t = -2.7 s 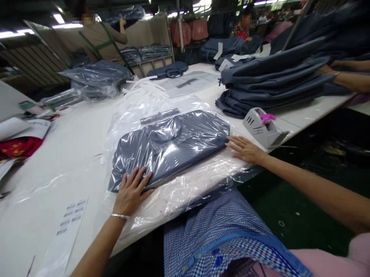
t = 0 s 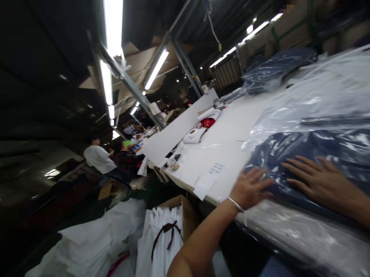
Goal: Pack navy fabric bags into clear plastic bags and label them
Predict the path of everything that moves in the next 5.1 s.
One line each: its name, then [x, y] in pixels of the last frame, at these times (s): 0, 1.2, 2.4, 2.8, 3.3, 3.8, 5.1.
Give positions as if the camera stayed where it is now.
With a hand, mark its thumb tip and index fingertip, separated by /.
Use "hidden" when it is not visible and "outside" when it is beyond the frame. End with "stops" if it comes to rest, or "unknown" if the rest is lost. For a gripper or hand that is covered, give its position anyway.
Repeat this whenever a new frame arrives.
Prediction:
navy fabric bag in clear plastic bag: [324, 169] outside [351, 177] outside outside outside outside
left hand: [266, 195]/[268, 182] [220, 190]/[219, 187] [300, 206]/[311, 188] [296, 204]/[311, 191] [292, 204]/[308, 192] [288, 201]/[308, 194] [261, 179]/[263, 178]

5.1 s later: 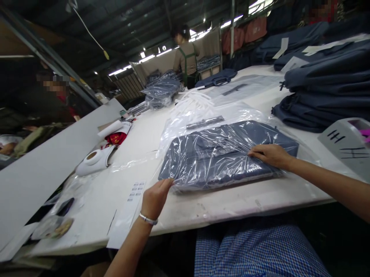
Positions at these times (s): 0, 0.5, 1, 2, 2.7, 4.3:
navy fabric bag in clear plastic bag: [225, 155] [217, 157] [209, 160] [208, 157] stops
left hand: [172, 185]/[173, 182] [177, 170]/[176, 174] [177, 170]/[175, 173] unknown
right hand: [250, 154]/[250, 155] [250, 151]/[253, 154] [297, 152]/[298, 154] [277, 140]/[286, 144] [258, 150]/[250, 143] [264, 153]/[259, 141]

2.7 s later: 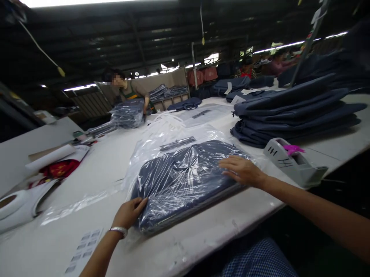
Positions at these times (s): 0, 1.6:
left hand: [149, 199]/[143, 211] [166, 211]/[163, 197]

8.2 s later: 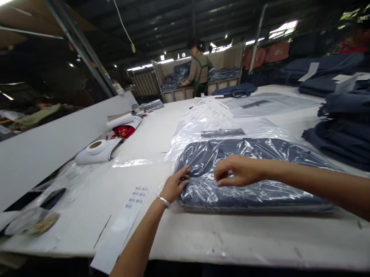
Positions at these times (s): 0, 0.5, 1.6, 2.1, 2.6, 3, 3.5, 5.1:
navy fabric bag in clear plastic bag: [254, 175] [244, 174] [260, 175] [257, 177] [259, 173] [304, 101] [277, 232] [249, 197]
white barcode label sheet: [123, 225] [123, 225] [123, 225] [123, 225] [123, 225] [123, 225] [123, 225] [130, 238]
small barcode sticker: [129, 206] [129, 206] [129, 206] [129, 206] [129, 206] [129, 206] [129, 206] [134, 215]
piece of clear tape: [216, 182] [193, 175] hidden hidden hidden hidden hidden hidden
left hand: [187, 181]/[189, 166] [187, 182]/[188, 165] [196, 174]/[198, 165] [220, 189]/[221, 175] [229, 190]/[242, 175] [237, 148]/[220, 141] [199, 204]/[209, 200] [111, 258]/[102, 260]
right hand: [220, 186]/[221, 186] [197, 179]/[199, 176] [256, 221]/[245, 223] [286, 212]/[295, 221] [280, 203]/[282, 195] [331, 128]/[319, 88] [261, 146]/[255, 158] [159, 265]/[158, 251]

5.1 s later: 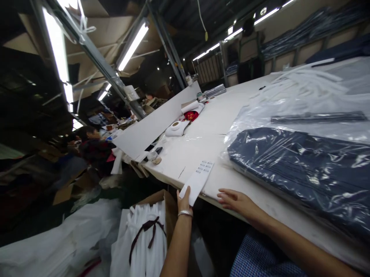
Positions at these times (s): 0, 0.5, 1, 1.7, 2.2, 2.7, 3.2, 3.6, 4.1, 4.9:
white barcode label sheet: [197, 182] [214, 203] [217, 202] [219, 200] [215, 197] [197, 173] [198, 168] stops
small barcode sticker: [198, 172] [215, 185] [211, 195] [214, 194] [205, 193] [184, 175] [225, 176] [261, 184] [330, 194] [322, 161]
left hand: [188, 185]/[182, 185] [205, 210]/[193, 205] [215, 198]/[208, 183] [216, 199]/[213, 184] [207, 192]/[193, 179] [181, 178]/[169, 173] [224, 184]/[219, 169] [256, 192]/[251, 172] [340, 188]/[320, 160] [313, 154]/[323, 149]
right hand: [220, 195]/[217, 191] [221, 191]/[220, 189] [221, 199]/[217, 194] [220, 200]/[217, 197] [217, 195]/[214, 192] [199, 165]/[201, 165] [229, 181]/[230, 178] [272, 187]/[269, 189] outside/[369, 204] [334, 160]/[333, 164]

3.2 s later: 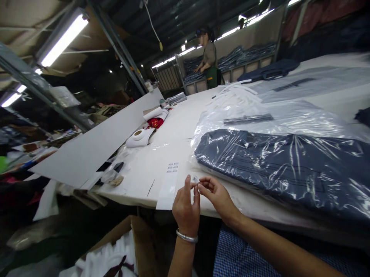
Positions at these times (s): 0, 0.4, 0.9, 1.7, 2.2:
small barcode sticker: [195, 181] [230, 181] [279, 175] [261, 148] [261, 150]
left hand: [195, 190]/[187, 176] [223, 190]/[216, 172] [272, 170]/[258, 152] [253, 147]/[257, 142] [256, 153]/[262, 148]
right hand: [199, 186]/[199, 182] [233, 182]/[231, 184] [290, 177]/[287, 178] [265, 150]/[265, 152] [265, 152]/[264, 155]

